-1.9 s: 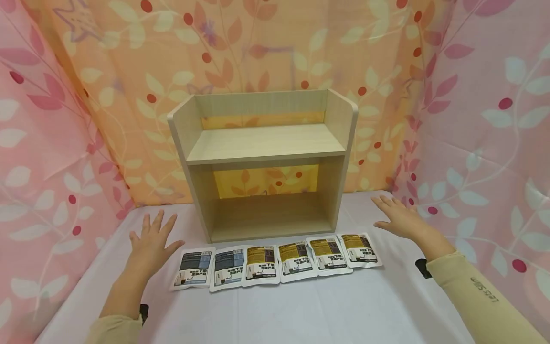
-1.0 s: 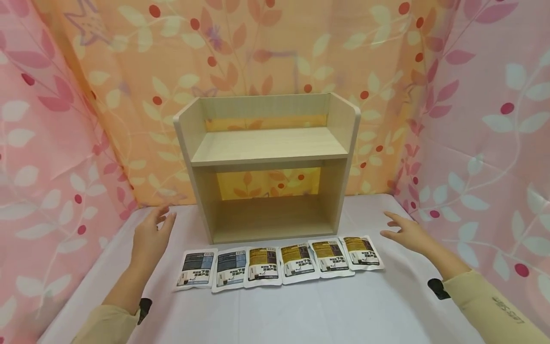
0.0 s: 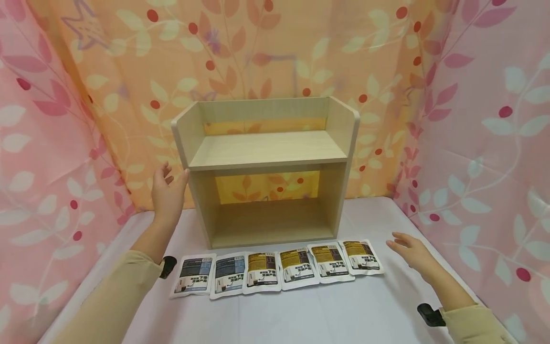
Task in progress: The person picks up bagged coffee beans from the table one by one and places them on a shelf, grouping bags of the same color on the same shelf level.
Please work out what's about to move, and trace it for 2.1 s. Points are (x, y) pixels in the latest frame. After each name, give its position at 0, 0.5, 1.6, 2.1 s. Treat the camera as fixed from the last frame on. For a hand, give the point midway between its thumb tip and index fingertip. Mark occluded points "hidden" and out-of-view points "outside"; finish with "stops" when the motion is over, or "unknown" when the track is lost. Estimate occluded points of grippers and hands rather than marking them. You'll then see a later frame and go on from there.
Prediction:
left hand: (173, 165) (176, 143) (181, 141) unknown
right hand: (391, 238) (392, 245) (386, 266) unknown

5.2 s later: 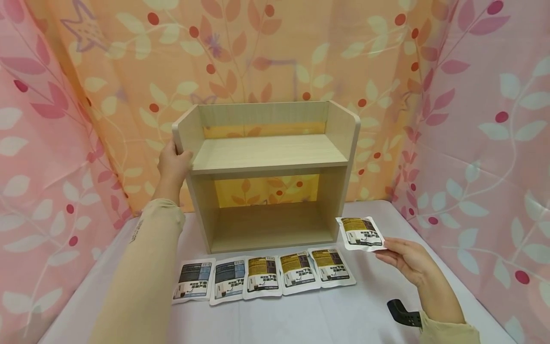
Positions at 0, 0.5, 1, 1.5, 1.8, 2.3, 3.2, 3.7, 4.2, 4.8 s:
yellow-and-white coffee bag: (360, 233) (356, 229) (355, 225) (352, 217) (351, 212) (349, 210) (344, 196) (345, 188) (343, 183) (340, 175)
right hand: (379, 242) (380, 237) (379, 233) (378, 227) (378, 222) (376, 218) (372, 205) (372, 196) (370, 191) (365, 181)

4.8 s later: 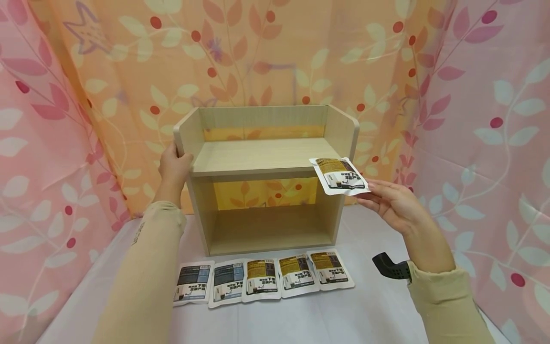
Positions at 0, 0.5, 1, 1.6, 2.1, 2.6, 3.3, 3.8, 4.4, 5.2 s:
yellow-and-white coffee bag: (339, 176) (337, 171) (334, 166) (330, 161) (326, 159) (324, 153) stops
right hand: (364, 183) (362, 176) (357, 170) (351, 165) (347, 161) (346, 158) (346, 156) (355, 161) (366, 174) (374, 192)

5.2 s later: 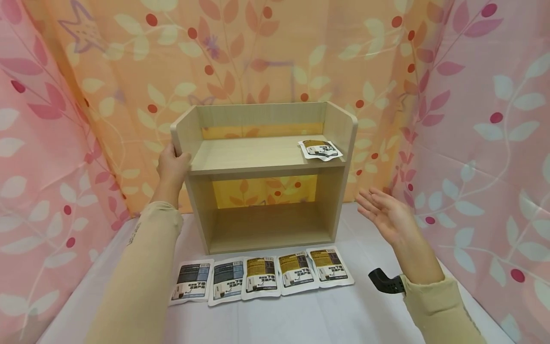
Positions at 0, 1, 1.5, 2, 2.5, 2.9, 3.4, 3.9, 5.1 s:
right hand: (372, 189) (373, 210) (375, 223) (370, 233) (366, 243) (361, 245) (361, 250) (361, 256) (347, 271)

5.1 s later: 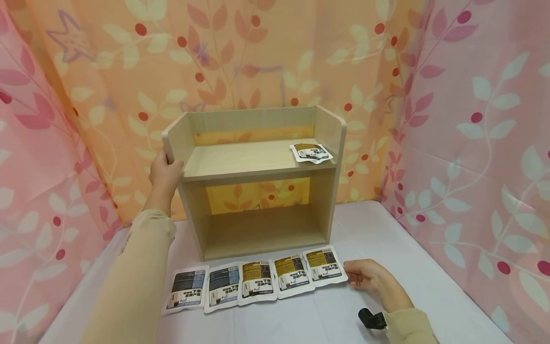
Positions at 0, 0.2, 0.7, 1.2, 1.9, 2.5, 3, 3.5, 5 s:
yellow-and-white coffee bag: (324, 266) (324, 266) (321, 268) (322, 266) (328, 263) (329, 256) (328, 252) (326, 251) (315, 240)
right hand: (342, 270) (339, 271) (335, 272) (336, 269) (341, 265) (344, 258) (344, 252) (343, 250) (334, 240)

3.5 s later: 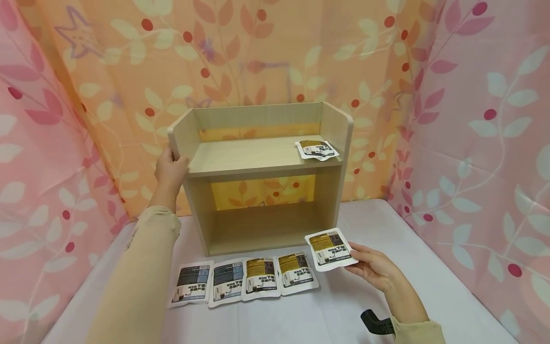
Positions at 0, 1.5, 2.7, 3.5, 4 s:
yellow-and-white coffee bag: (330, 249) (319, 239) (315, 228) (313, 211) (310, 204)
left hand: (180, 153) (179, 155) (176, 139) stops
right hand: (348, 249) (339, 239) (335, 226) (335, 212) (332, 203)

